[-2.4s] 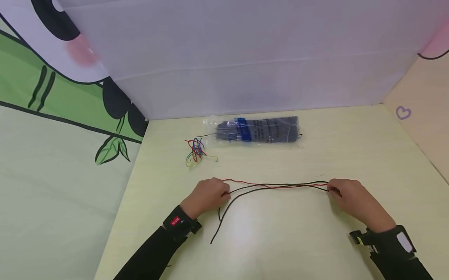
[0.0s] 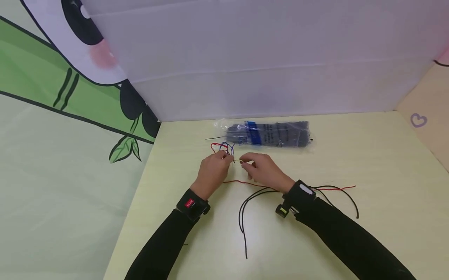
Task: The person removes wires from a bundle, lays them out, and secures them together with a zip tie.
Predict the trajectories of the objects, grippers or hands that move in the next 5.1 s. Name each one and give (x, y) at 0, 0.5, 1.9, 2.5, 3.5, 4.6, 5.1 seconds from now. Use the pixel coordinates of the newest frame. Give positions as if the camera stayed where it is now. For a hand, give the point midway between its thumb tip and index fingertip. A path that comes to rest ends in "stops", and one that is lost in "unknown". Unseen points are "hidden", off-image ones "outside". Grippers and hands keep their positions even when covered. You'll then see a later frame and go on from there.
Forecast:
green-yellow wire: (236, 161) (234, 163) (241, 160) (236, 153) (275, 159) (286, 175) (293, 179)
red wire: (219, 146) (226, 147) (225, 157) (226, 168) stops
blue wire: (227, 148) (228, 153) (227, 162) (219, 168) stops
left hand: (223, 160) (213, 156) (213, 148) (199, 153) (220, 154) (227, 176) (231, 190)
right hand: (234, 165) (242, 174) (243, 165) (259, 166) (312, 173) (332, 184) (335, 190)

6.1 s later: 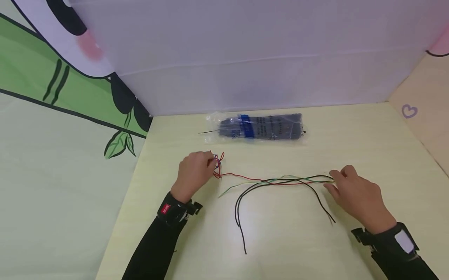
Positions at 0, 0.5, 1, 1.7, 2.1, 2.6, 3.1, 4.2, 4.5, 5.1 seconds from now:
red wire: (219, 164) (220, 162) (228, 147) (234, 151) (232, 150) (234, 150) (237, 144) (244, 149) (243, 151) (255, 147)
blue wire: (216, 162) (213, 164) (221, 151) (229, 155) (225, 157) (229, 164) (234, 152) (218, 151) (225, 156) (215, 153)
left hand: (209, 164) (207, 150) (209, 143) (218, 144) (215, 144) (223, 150) (225, 151) (203, 147) (213, 151) (179, 145)
right hand: (323, 184) (315, 186) (271, 163) (236, 154) (236, 156) (238, 151) (239, 148) (261, 152) (257, 152) (284, 139)

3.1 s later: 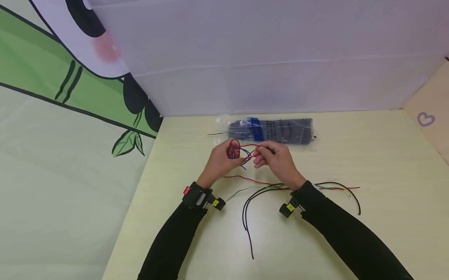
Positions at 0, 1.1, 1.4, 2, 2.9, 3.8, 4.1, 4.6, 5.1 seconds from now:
red wire: (247, 146) (255, 153) (253, 154) (267, 150) (270, 151) (266, 146) (265, 146) (255, 146) (257, 145)
blue wire: (243, 155) (227, 152) (233, 158) (222, 155) (236, 155) (240, 153) (243, 152) (230, 143) (221, 135)
left hand: (234, 153) (211, 148) (221, 153) (187, 146) (199, 152) (229, 149) (231, 151) (222, 140) (230, 148)
right hand: (248, 151) (271, 156) (267, 156) (295, 143) (298, 150) (292, 151) (286, 155) (266, 165) (260, 163)

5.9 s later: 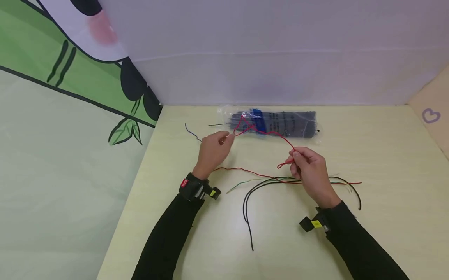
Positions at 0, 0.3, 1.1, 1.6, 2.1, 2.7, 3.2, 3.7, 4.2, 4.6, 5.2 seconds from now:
red wire: (267, 133) (269, 140) (291, 160) (304, 162) (299, 177) (304, 168) (309, 173) (309, 165) (315, 165) (312, 170) (308, 176)
blue wire: (194, 135) (194, 135) (194, 135) (194, 135) (194, 135) (194, 135) (194, 135) (194, 135) (194, 135) (194, 135) (201, 140)
left hand: (225, 137) (227, 138) (229, 154) (238, 157) (227, 161) (228, 169) (235, 170) (226, 161) (235, 169) (234, 176) (207, 160)
right hand: (283, 154) (289, 154) (320, 156) (329, 163) (322, 185) (339, 171) (341, 176) (339, 178) (344, 181) (341, 188) (345, 184)

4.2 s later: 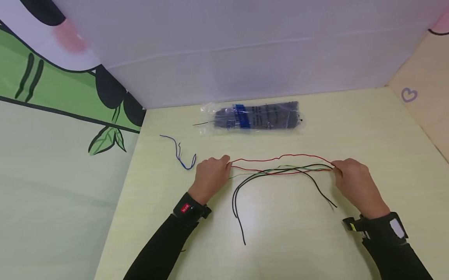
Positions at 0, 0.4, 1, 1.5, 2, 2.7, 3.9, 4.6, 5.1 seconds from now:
red wire: (280, 157) (278, 162) (268, 169) stops
blue wire: (182, 161) (182, 161) (169, 142) (194, 145) (252, 150) (268, 139) (250, 125) (262, 139) (271, 146)
left hand: (220, 167) (220, 174) (191, 160) (192, 151) (244, 150) (243, 147) (190, 119) (203, 145) (210, 161)
right hand: (326, 168) (323, 175) (326, 172) (301, 171) (251, 152) (260, 155) (300, 157) (304, 158) (318, 161)

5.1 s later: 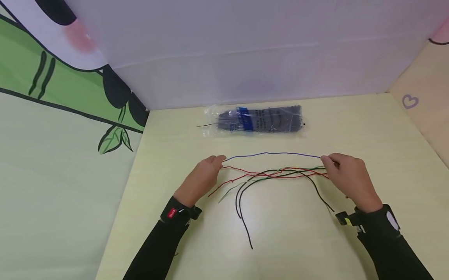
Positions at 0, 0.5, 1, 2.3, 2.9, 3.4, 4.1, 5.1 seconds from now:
blue wire: (272, 153) (276, 151) (276, 164) (276, 169) (276, 167) (278, 169) (280, 158) (280, 159)
left hand: (213, 163) (222, 170) (223, 176) (227, 172) (221, 175) stops
right hand: (320, 165) (320, 168) (318, 174) (311, 174) (326, 180) (327, 171) (305, 139) (317, 144)

